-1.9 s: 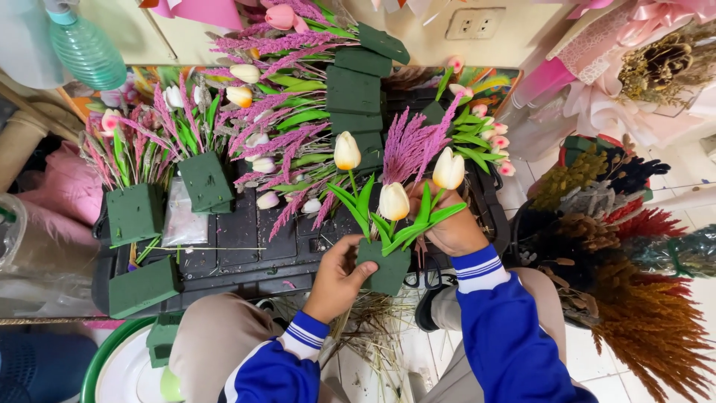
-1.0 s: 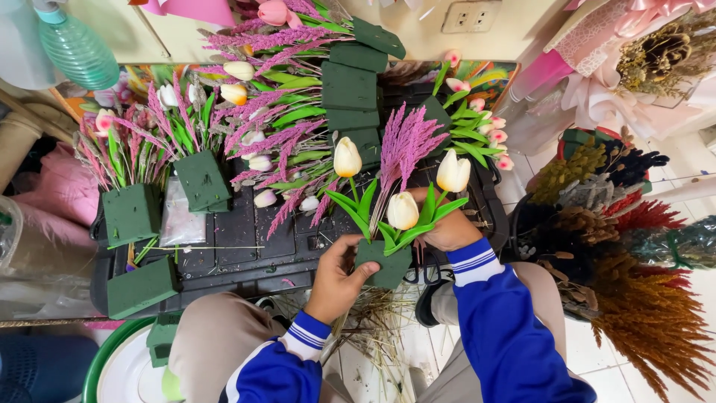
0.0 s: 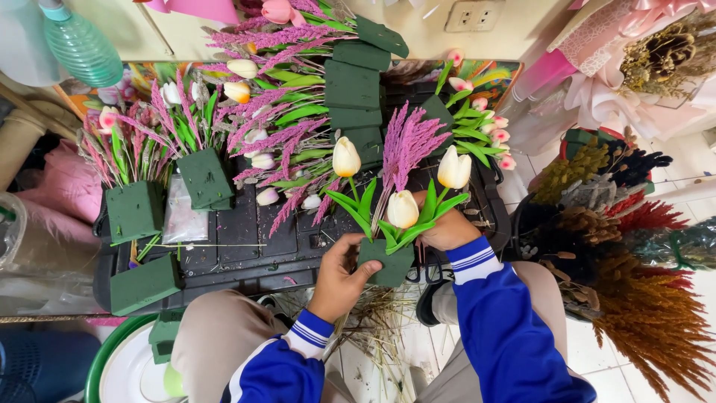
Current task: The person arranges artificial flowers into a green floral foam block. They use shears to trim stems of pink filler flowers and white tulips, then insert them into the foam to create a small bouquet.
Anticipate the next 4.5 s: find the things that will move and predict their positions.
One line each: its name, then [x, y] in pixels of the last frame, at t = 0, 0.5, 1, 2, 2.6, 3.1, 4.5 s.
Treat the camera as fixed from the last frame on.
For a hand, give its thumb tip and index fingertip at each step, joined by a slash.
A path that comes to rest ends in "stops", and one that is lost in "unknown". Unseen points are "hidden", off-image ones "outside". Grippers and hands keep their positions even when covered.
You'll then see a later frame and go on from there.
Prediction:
green foam block with three white tulips: [385, 261] [382, 254] [380, 263] [370, 245] [368, 243] [368, 242] [362, 242]
single pink filler stem: [409, 146] [396, 144] [398, 133] [471, 142] [453, 136] [455, 152] [421, 177]
left hand: [374, 259]/[370, 242] [371, 254]/[365, 236] [368, 250]/[372, 227] [360, 238]/[353, 221] [357, 237]/[350, 219] [356, 237]/[349, 218] [352, 235]/[345, 216]
right hand: [401, 233]/[394, 223] [385, 226]/[379, 210] [389, 203]/[387, 206] [420, 182]/[416, 183] [402, 192]/[401, 189] [400, 197]/[398, 194] [378, 212]/[377, 213]

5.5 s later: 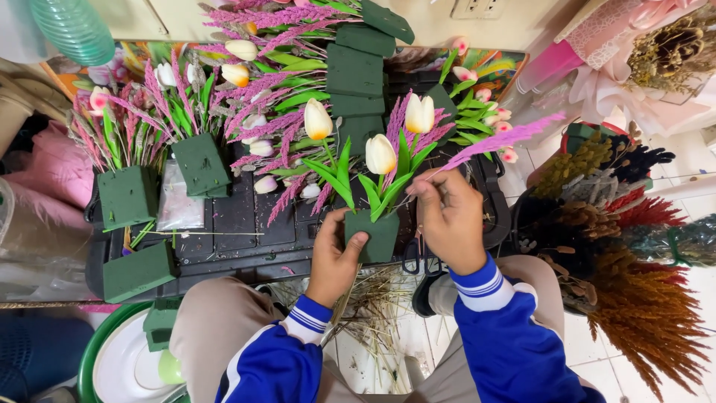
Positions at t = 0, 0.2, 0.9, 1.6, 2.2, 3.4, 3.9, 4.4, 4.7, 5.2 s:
green foam block with three white tulips: [373, 235] [373, 235] [362, 233] [355, 234] [351, 234] [348, 235] [343, 237] [349, 237] [352, 237] [335, 247]
single pink filler stem: [487, 146] [492, 140] [446, 159] [427, 148] [442, 165] [430, 155] [400, 173] [432, 148] [403, 145] [432, 130]
left hand: [362, 229]/[358, 212] [364, 230]/[358, 212] [357, 228]/[349, 209] [354, 226]/[345, 208] [353, 227]/[344, 207] [353, 228]/[345, 209] [349, 226]/[342, 206] [356, 226]/[349, 208] [352, 227]/[345, 208] [335, 230]/[323, 224]
right hand: [425, 181]/[419, 185] [428, 178]/[423, 184] [393, 195]/[393, 204] [378, 204]/[378, 207] [389, 199]/[383, 202] [384, 199]/[384, 206] [373, 208]/[374, 215] [393, 193]/[391, 207] [378, 199]/[379, 212] [414, 190]/[407, 194]

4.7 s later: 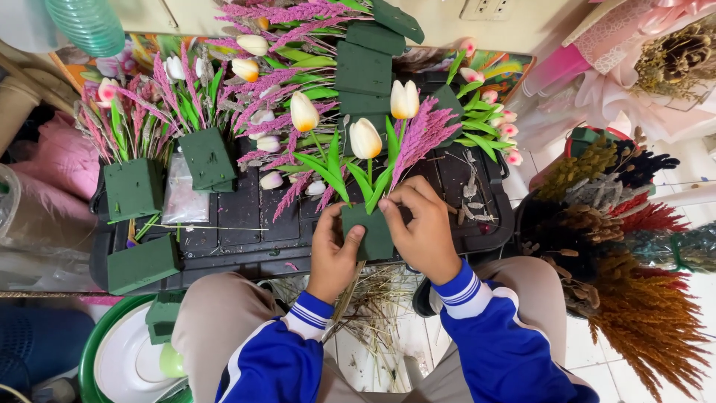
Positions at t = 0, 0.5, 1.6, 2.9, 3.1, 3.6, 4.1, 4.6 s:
green foam block with three white tulips: [368, 231] [343, 243] [329, 231] [329, 231] [329, 231] [329, 231] [337, 244] [366, 224]
single pink filler stem: [412, 143] [440, 130] [339, 214] [369, 243] [353, 207] [366, 199] [427, 161] [427, 177]
dark-handled shears: [415, 261] [415, 261] [422, 226] [427, 238] [431, 228] [429, 207] stops
left hand: [358, 224]/[351, 205] [340, 228]/[328, 221] [370, 212]/[363, 208] [392, 228]/[392, 226] [377, 220]/[372, 215] [375, 232]/[373, 217] [340, 231]/[323, 222] [349, 226]/[340, 212]
right hand: [385, 196]/[386, 209] [420, 188]/[413, 192] [427, 257]/[440, 243] [412, 243]/[429, 246] [429, 246]/[439, 240] [380, 247]/[374, 248] [393, 206]/[387, 201] [387, 204]/[383, 203]

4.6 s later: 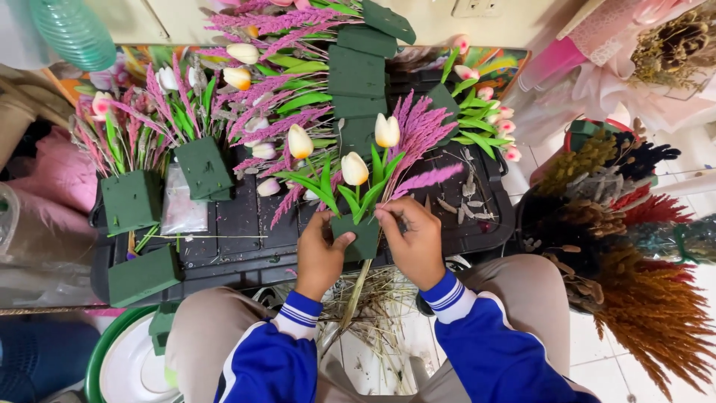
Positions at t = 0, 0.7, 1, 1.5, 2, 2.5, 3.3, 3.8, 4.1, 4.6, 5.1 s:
single pink filler stem: [423, 180] [410, 182] [401, 178] [396, 171] [396, 177] [403, 175] [391, 175] [376, 156] [386, 169] [398, 167] [407, 172]
right hand: [383, 208]/[379, 208] [379, 207]/[376, 209] [375, 210]/[372, 212] [373, 215]/[372, 213] [376, 212]/[377, 217] [377, 213]/[378, 220] [372, 217]/[375, 215] [378, 214]/[377, 211] [373, 215]/[372, 212] [369, 215]/[373, 218] [370, 219]/[374, 222]

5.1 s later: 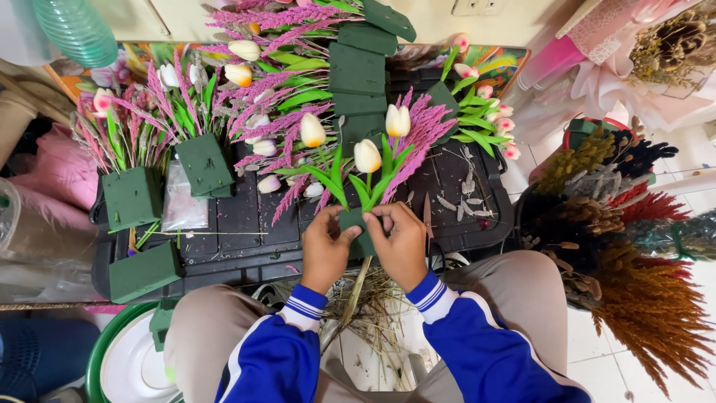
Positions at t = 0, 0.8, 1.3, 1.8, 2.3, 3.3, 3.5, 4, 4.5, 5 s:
green foam block with three white tulips: [358, 232] [353, 215] [321, 224] stops
single pink filler stem: [406, 168] [394, 195] [337, 155] [332, 151] stops
bunch of pink filler flowers: [418, 137] [418, 137] [418, 137] [418, 137] [401, 162] [393, 165] [394, 167] stops
single pink filler stem: hidden hidden hidden hidden hidden [499, 143] [525, 146] [372, 161] [332, 173] [331, 173]
left hand: [356, 226]/[345, 213] [341, 217]/[332, 201] [314, 215]/[302, 206] [367, 242]/[357, 235] [379, 246]/[377, 236] [377, 245]/[374, 238] [372, 247]/[371, 240] [362, 222]/[367, 211] [334, 215]/[337, 209] [333, 212]/[336, 208]
right hand: [369, 214]/[373, 218] [374, 227]/[382, 201] [386, 231]/[395, 212] [394, 221]/[396, 217] [400, 211]/[393, 210] [448, 191]/[440, 188] [479, 181]/[472, 178] [380, 252]/[377, 255] [414, 250]/[424, 239] [421, 252]/[436, 231]

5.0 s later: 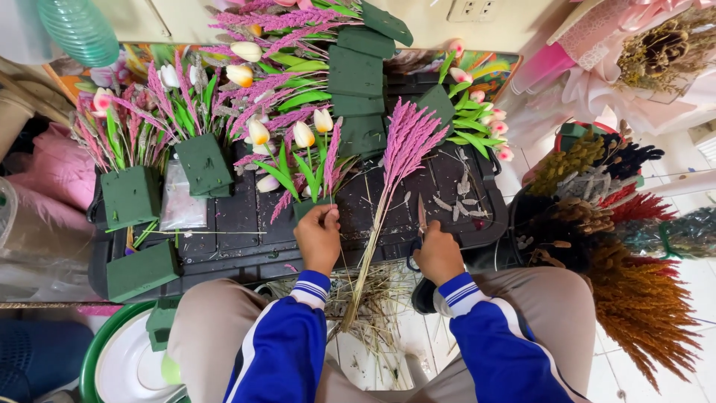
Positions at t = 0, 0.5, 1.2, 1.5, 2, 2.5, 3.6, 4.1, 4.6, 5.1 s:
green foam block with three white tulips: [309, 213] [309, 213] [309, 213] [309, 213] [309, 213] [309, 213] [338, 219] stops
single pink filler stem: [333, 149] [333, 149] [333, 149] [333, 149] [333, 149] [333, 149] [362, 170] [364, 174] [351, 174] [349, 177]
dark-handled shears: [422, 224] [439, 231] [465, 238] [452, 238] [440, 210] [421, 208] [428, 212] stops
single pink filler stem: [330, 174] [379, 131] [413, 144] [410, 150] [304, 155] [267, 147] [300, 174] [304, 174] [303, 174] [308, 182]
left hand: [332, 212]/[335, 208] [372, 188]/[374, 185] [414, 181]/[416, 179] [408, 184]/[411, 178] [324, 196]/[326, 192] [282, 183]/[283, 178] [314, 189]/[316, 185] [317, 191]/[320, 189] [316, 194]/[318, 192] [320, 203]/[321, 201]
right hand: [418, 251]/[432, 232] [438, 231]/[417, 239] [430, 245]/[414, 258] [424, 240]/[418, 251] [429, 230]/[441, 221] [416, 225]/[433, 223] [346, 225]/[343, 210] stops

